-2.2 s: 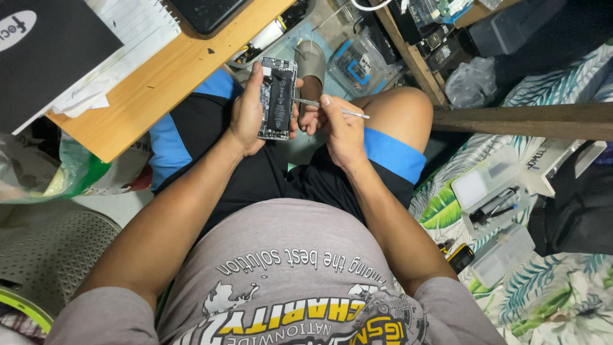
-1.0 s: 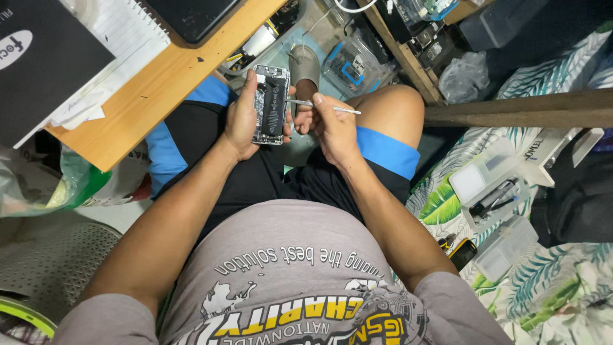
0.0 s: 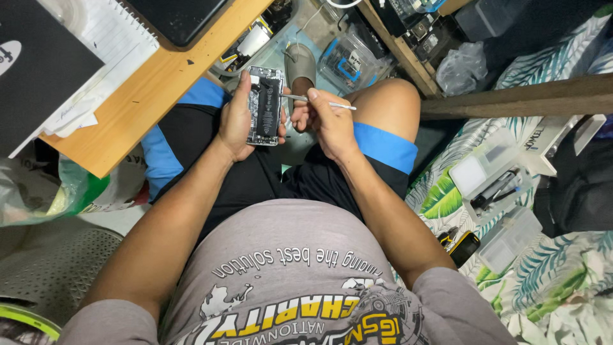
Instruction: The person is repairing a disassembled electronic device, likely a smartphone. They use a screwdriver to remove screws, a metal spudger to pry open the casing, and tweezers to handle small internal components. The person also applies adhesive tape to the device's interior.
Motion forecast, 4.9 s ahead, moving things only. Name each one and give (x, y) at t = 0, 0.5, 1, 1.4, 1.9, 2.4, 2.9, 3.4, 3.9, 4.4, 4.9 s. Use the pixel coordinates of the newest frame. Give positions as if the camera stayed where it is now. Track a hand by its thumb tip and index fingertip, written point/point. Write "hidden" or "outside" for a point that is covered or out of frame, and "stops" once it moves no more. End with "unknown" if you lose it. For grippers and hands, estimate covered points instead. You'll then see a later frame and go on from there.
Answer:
opened smartphone housing: (264, 106) (260, 103) (259, 102) (252, 99) (255, 100) (256, 100) (260, 101) (261, 103) (259, 102) (251, 94) (245, 88)
black phone battery: (268, 107) (265, 103) (262, 103) (257, 101) (258, 101) (259, 100) (263, 102) (263, 102) (271, 94) (267, 85) (262, 77)
metal spudger: (319, 102) (319, 104) (311, 108) (306, 107) (305, 108) (306, 105) (311, 102) (303, 102) (323, 100) (342, 87) (445, 132)
left hand: (240, 72)/(286, 90) (231, 71)/(280, 87) (230, 69)/(280, 88) (225, 71)/(273, 84) (227, 69)/(275, 85) (228, 69)/(275, 84) (234, 69)/(282, 88) (233, 72)/(280, 89) (231, 69)/(277, 89) (268, 90)/(271, 88) (261, 95)/(262, 92)
right hand: (314, 92)/(300, 103) (315, 95)/(301, 109) (307, 98)/(293, 112) (300, 98)/(289, 112) (300, 99)/(288, 114) (300, 96)/(287, 110) (307, 93)/(294, 105) (303, 93)/(288, 106) (319, 90)/(304, 101) (349, 80)/(330, 88) (460, 132)/(445, 135)

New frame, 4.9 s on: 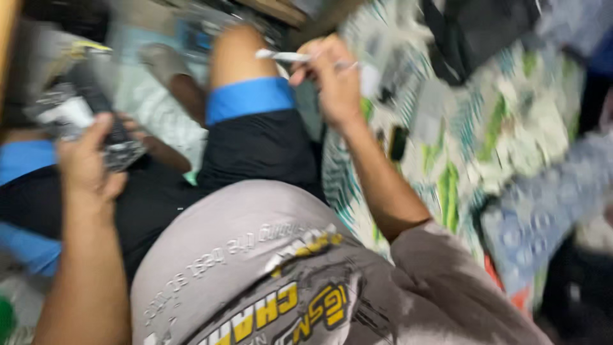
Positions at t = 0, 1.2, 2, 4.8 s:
opened smartphone housing: (84, 123) (123, 131) (126, 133) (122, 145)
black phone battery: (96, 101) (145, 120) (159, 109) (152, 129)
left hand: (109, 119)/(109, 116) (146, 122)/(143, 113) (153, 132)/(140, 123) (146, 141)/(139, 128)
right hand: (318, 52)/(310, 62) (175, 104)/(177, 96) (162, 114)/(163, 101) unknown

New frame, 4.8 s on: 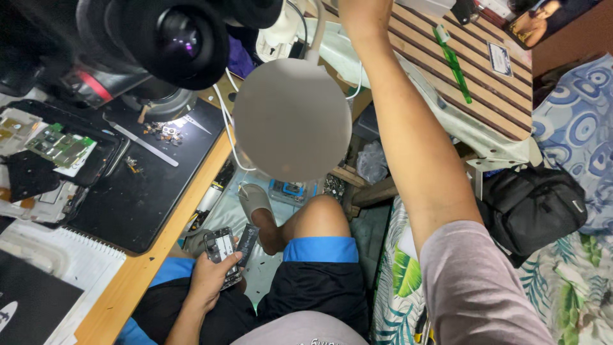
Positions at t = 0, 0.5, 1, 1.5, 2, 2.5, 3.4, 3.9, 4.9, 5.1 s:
opened smartphone housing: (223, 256) (218, 244) (219, 230) (221, 233) (217, 231) (217, 234) (213, 229) (213, 233) stops
black phone battery: (246, 244) (244, 234) (243, 214) (245, 219) (243, 211) (242, 217) (242, 221) (244, 216) hidden hidden
left hand: (240, 254)/(237, 242) (238, 246)/(233, 236) (236, 227)/(233, 213) (239, 230)/(235, 216) (236, 229)/(229, 215) (215, 218)/(226, 216) (233, 226)/(223, 212) (231, 224)/(223, 215) (195, 217)/(225, 217) (179, 220)/(226, 215)

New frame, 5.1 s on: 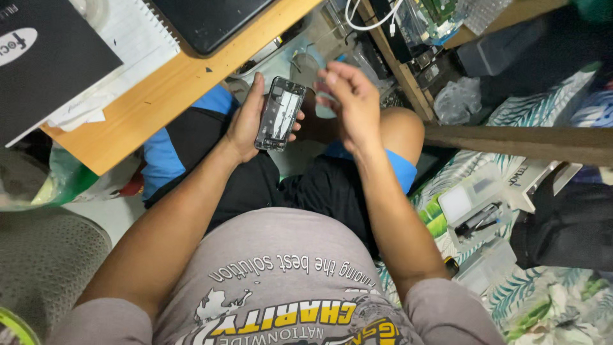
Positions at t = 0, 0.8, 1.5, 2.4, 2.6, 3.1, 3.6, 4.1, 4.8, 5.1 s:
opened smartphone housing: (281, 114) (279, 115) (280, 115) (275, 111) (270, 116) (49, 122) (24, 137) hidden hidden hidden
left hand: (253, 75)/(298, 99) (262, 78)/(295, 100) (265, 88)/(296, 101) (266, 119)/(266, 99) (258, 128)/(260, 109) (24, 158)/(4, 138) (3, 143)/outside outside (342, 207)/(327, 138) (276, 88)/(289, 86)
right hand: (331, 78)/(329, 67) (297, 116)/(294, 111) (299, 115)/(293, 110) (292, 122)/(283, 118) (291, 123)/(282, 119) (303, 123)/(294, 117) (301, 124)/(293, 121) (298, 126)/(291, 122) (366, 116)/(330, 82) (268, 204)/(273, 119)

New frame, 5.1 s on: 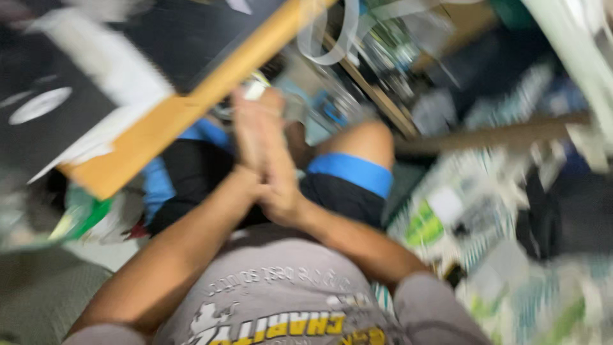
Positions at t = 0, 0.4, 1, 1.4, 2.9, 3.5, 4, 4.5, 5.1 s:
left hand: (266, 102)/(279, 103) (217, 85)/(299, 87) (246, 165)/(288, 148) (159, 203)/(155, 187) unknown
right hand: (259, 186)/(260, 116) (263, 198)/(263, 122) (328, 168)/(349, 119) (393, 165)/(396, 163) (398, 107)/(413, 107) (420, 110)/(414, 114) (406, 115)/(413, 113) (397, 110)/(400, 103) (385, 82)/(385, 87)

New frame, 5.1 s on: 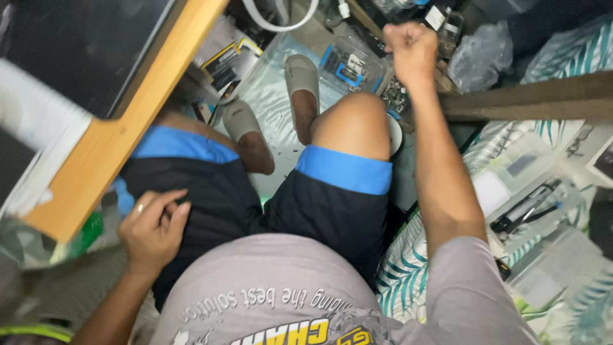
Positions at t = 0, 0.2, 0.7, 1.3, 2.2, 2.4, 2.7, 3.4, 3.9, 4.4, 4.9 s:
small green circuit board: hidden hidden hidden outside outside (111, 32) (181, 118) (29, 10) outside outside outside
left hand: (186, 203)/(182, 194) (182, 208)/(175, 200) (171, 216)/(164, 208) (177, 207)/(175, 202) (175, 211)/(174, 205) (177, 210)/(174, 203) (172, 181)/(165, 156) (110, 138)/(101, 115) (123, 141)/(117, 125) (124, 139)/(118, 125) (119, 138)/(112, 124)
right hand: (390, 30)/(391, 37) (325, 56)/(333, 55) (283, 129)/(289, 116) (131, 82)/(130, 68) (57, 11)/outside (153, 69)/(151, 26) (209, 138)/(210, 96) (96, 49)/outside outside outside (6, 14)/outside

